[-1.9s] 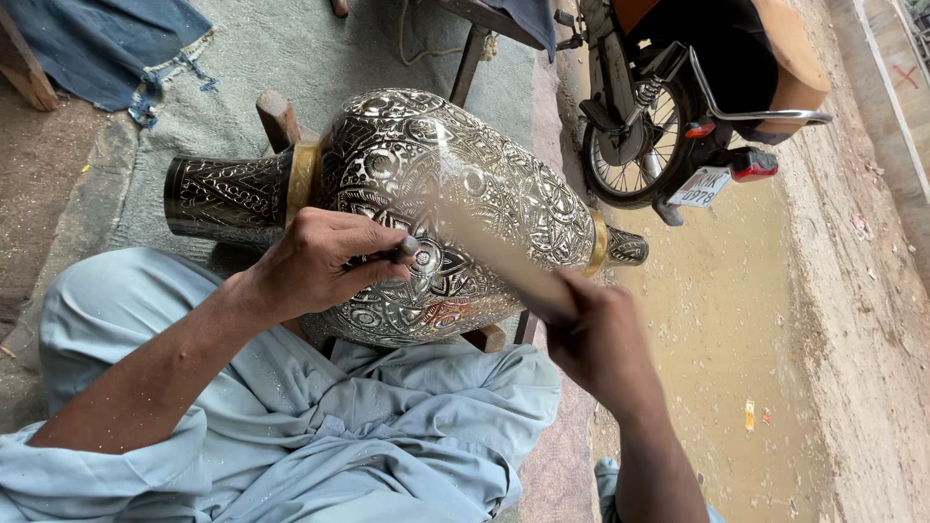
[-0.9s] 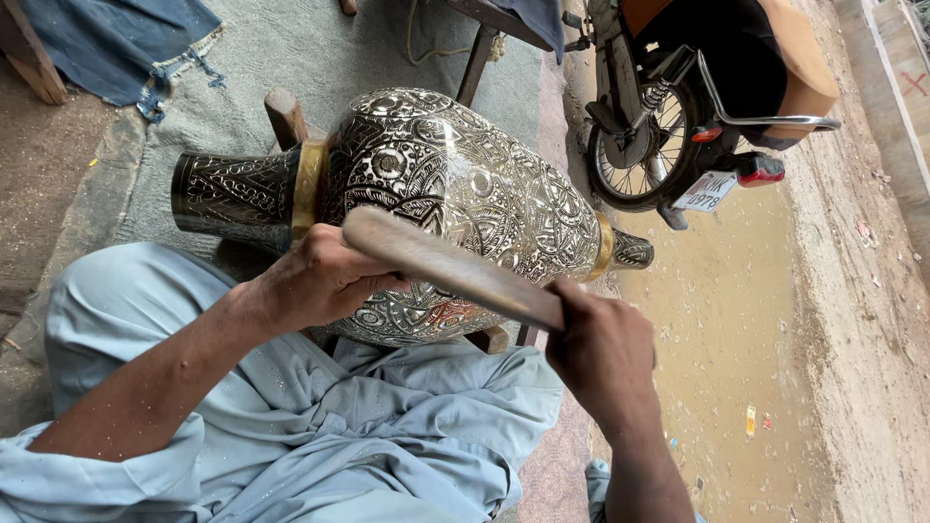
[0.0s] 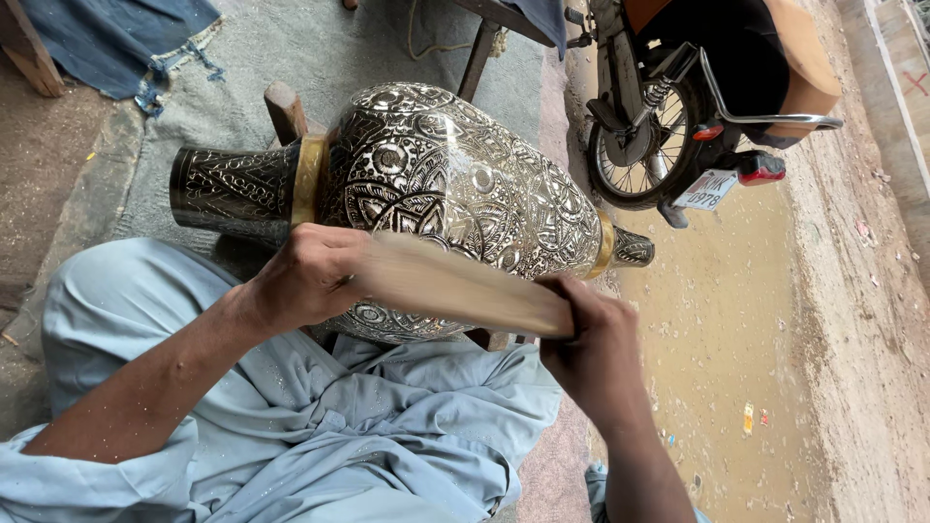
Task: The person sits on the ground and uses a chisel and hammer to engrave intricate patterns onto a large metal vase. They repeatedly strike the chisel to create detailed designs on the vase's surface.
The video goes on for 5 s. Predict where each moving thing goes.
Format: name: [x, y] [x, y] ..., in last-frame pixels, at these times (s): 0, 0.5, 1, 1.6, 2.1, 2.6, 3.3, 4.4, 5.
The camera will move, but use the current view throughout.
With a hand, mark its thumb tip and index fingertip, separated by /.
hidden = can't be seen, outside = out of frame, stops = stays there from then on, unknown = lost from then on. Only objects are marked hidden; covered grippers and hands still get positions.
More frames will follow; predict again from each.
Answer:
flat wooden mallet stick: [482, 293] [549, 310] [522, 310] [506, 329] [561, 392] [495, 328] [625, 405] [547, 394] [504, 346]
small metal chisel: hidden [335, 191] [459, 276] [454, 295] [450, 310] [442, 301] [452, 303] [447, 320] [441, 316]
left hand: [390, 281]/[392, 270] [355, 188]/[353, 175] [443, 300]/[459, 273] [441, 307]/[466, 291] [439, 308]/[449, 302] [429, 311]/[426, 300] [435, 306]/[464, 291] [426, 312]/[428, 308] [423, 318]/[452, 320]
right hand: [544, 332]/[535, 285] [538, 341]/[545, 322] [541, 358]/[547, 343] [543, 377]/[546, 355] [522, 369]/[530, 363] [510, 371]/[517, 350] [541, 377]/[550, 389] [513, 359]/[526, 350] [513, 372]/[522, 347]

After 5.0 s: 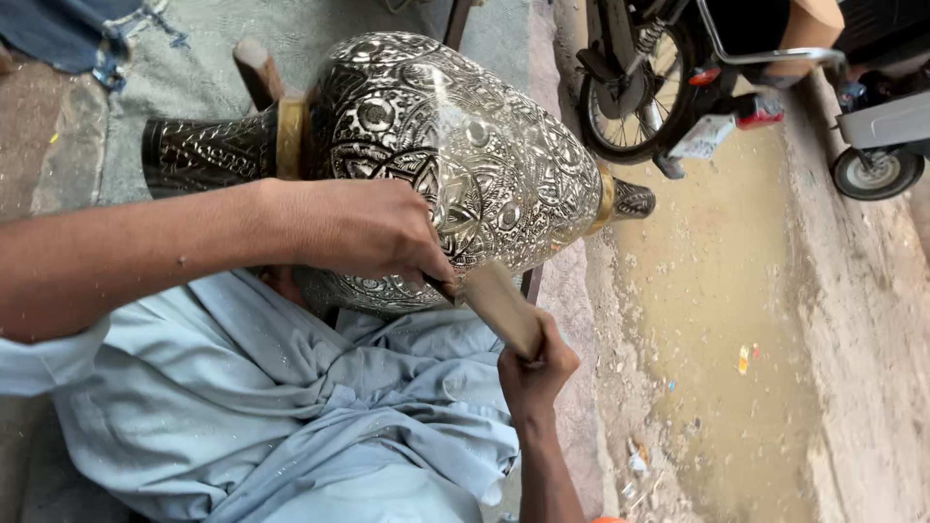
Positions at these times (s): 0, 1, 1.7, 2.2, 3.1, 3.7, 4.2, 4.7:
flat wooden mallet stick: [507, 314] [634, 385] [640, 287] [462, 111] [356, 124] [405, 131] [268, 183] [399, 176]
small metal chisel: [442, 288] hidden [319, 174] [300, 211] [313, 215] [321, 217] hidden hidden
left hand: [424, 291]/[454, 291] [356, 153]/[360, 142] [349, 168]/[338, 160] [347, 181]/[338, 161] [338, 184]/[325, 171] [350, 203]/[341, 195] [354, 221]/[337, 205] [365, 230]/[348, 212]
right hand: [518, 339]/[525, 313] [542, 345]/[552, 342] [553, 296]/[561, 299] [597, 151]/[600, 101] [494, 103]/[487, 96] [493, 100]/[498, 121] [495, 122]/[493, 129] [496, 146]/[524, 157]

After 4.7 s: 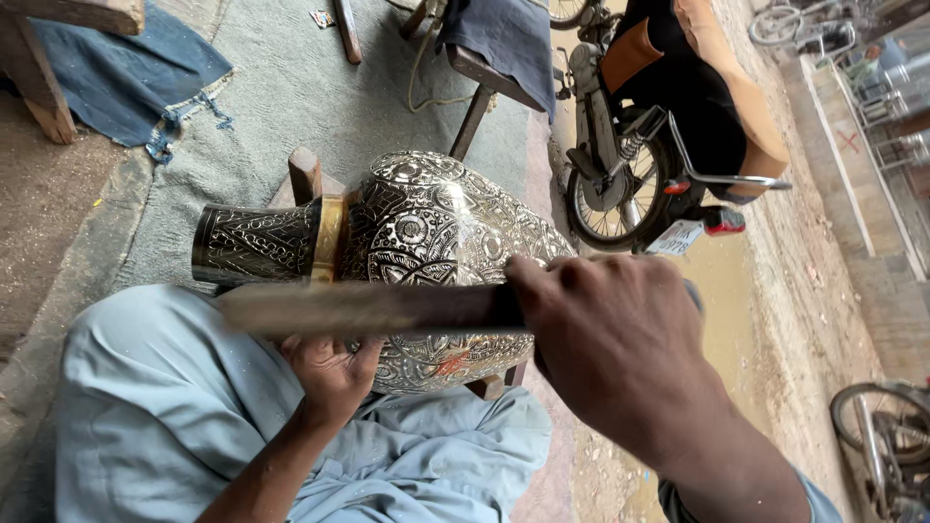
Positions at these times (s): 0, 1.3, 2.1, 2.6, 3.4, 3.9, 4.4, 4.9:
flat wooden mallet stick: [436, 308] [378, 317] [358, 332] [446, 333] [376, 384] [461, 357] [389, 435] [516, 348]
small metal chisel: hidden hidden hidden hidden [363, 333] [366, 336] [369, 339] [384, 242]
left hand: [384, 327]/[371, 309] [384, 326]/[374, 310] [392, 332]/[377, 305] [389, 325]/[389, 308] [406, 345]/[398, 320] [405, 338]/[399, 320] [407, 330]/[390, 320] [418, 254]/[410, 235]
right hand: [516, 296]/[537, 306] [549, 314]/[547, 303] [548, 307]/[544, 299] [566, 328]/[556, 305] [550, 339]/[534, 298] [527, 337]/[536, 323] [510, 343]/[509, 312] [467, 433]/[488, 418]

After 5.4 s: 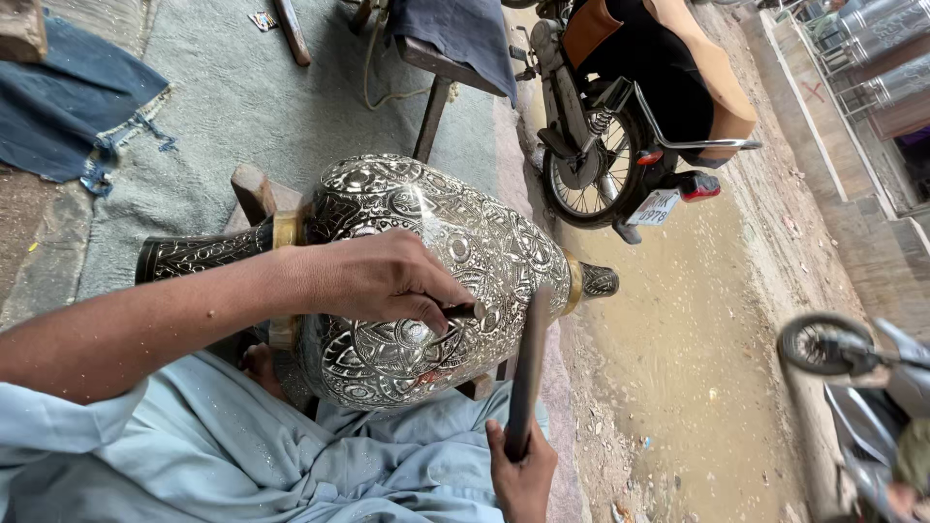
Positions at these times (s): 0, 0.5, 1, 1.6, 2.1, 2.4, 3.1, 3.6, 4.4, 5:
flat wooden mallet stick: [527, 373] [568, 391] [543, 405] [540, 402] [560, 387] [509, 354] [544, 355] [624, 367] [600, 371] [588, 388]
small metal chisel: [458, 311] [460, 323] [458, 318] [453, 329] [448, 332] [447, 326] [435, 324] [429, 330] [415, 330] [405, 332]
left hand: [449, 333]/[471, 322] [444, 339]/[481, 332] [439, 343]/[479, 333] [435, 346]/[473, 336] [430, 346]/[466, 337] [431, 342]/[466, 336] [420, 343]/[455, 330] [415, 344]/[449, 329] [402, 348]/[428, 332] [386, 350]/[418, 327]
right hand: [491, 422]/[507, 428] [520, 411]/[533, 408] [514, 403]/[526, 399] [507, 407]/[519, 402] [512, 406]/[523, 401] [516, 402]/[526, 398] [519, 395]/[530, 389] stops

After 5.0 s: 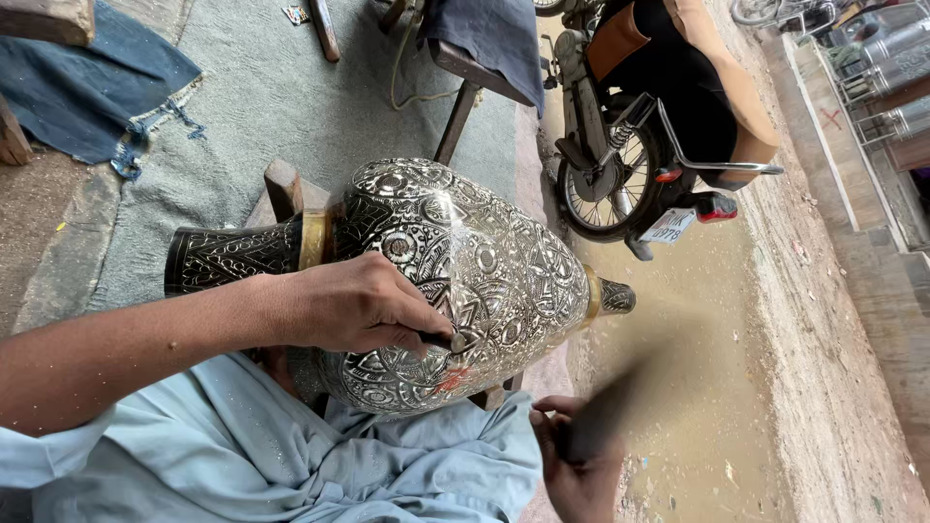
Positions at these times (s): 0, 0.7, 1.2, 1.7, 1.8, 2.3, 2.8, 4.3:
flat wooden mallet stick: [610, 407] [708, 380] [535, 370] [603, 416] [606, 437] [589, 461] [521, 382] [550, 327]
small metal chisel: [437, 340] [439, 336] [436, 338] [297, 237] [218, 223] [113, 260] [367, 277] [476, 341]
left hand: [418, 356]/[451, 336] [424, 345]/[452, 328] [416, 357]/[450, 338] [321, 237]/[334, 234] [241, 217]/[247, 207] [152, 237]/[131, 252] [388, 296]/[380, 292] [483, 358]/[473, 334]
right hand: [542, 412]/[553, 401] [567, 418]/[577, 413] [540, 412]/[544, 391] [539, 429]/[545, 438] [532, 435]/[538, 453] [548, 436]/[545, 447] [496, 423]/[507, 433] [595, 388]/[586, 354]

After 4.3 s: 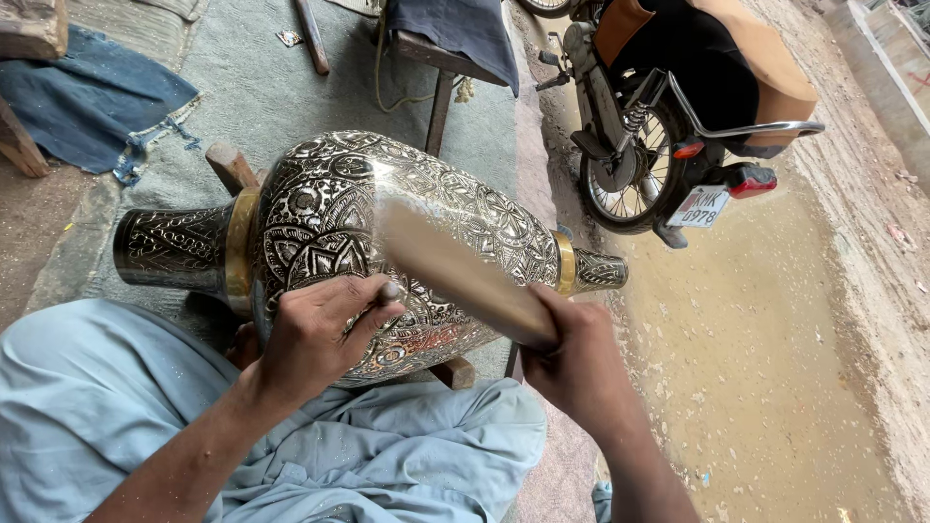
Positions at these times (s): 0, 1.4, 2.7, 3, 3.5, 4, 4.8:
flat wooden mallet stick: [480, 283] [454, 310] [480, 304] [464, 299] [480, 366] [409, 364] [411, 459]
small metal chisel: [385, 293] hidden [346, 304] [331, 320] [341, 328] [331, 325] [329, 345]
left hand: [391, 309]/[384, 287] [403, 316]/[400, 303] [377, 295]/[378, 290] [362, 320]/[342, 304] [364, 325]/[351, 308] [358, 331]/[350, 304] [362, 330]/[339, 324]
right hand: [534, 346]/[520, 309] [535, 355]/[529, 329] [553, 358]/[550, 338] [537, 341]/[533, 322] [533, 370]/[518, 328] [498, 374]/[464, 339] [501, 390]/[481, 338]

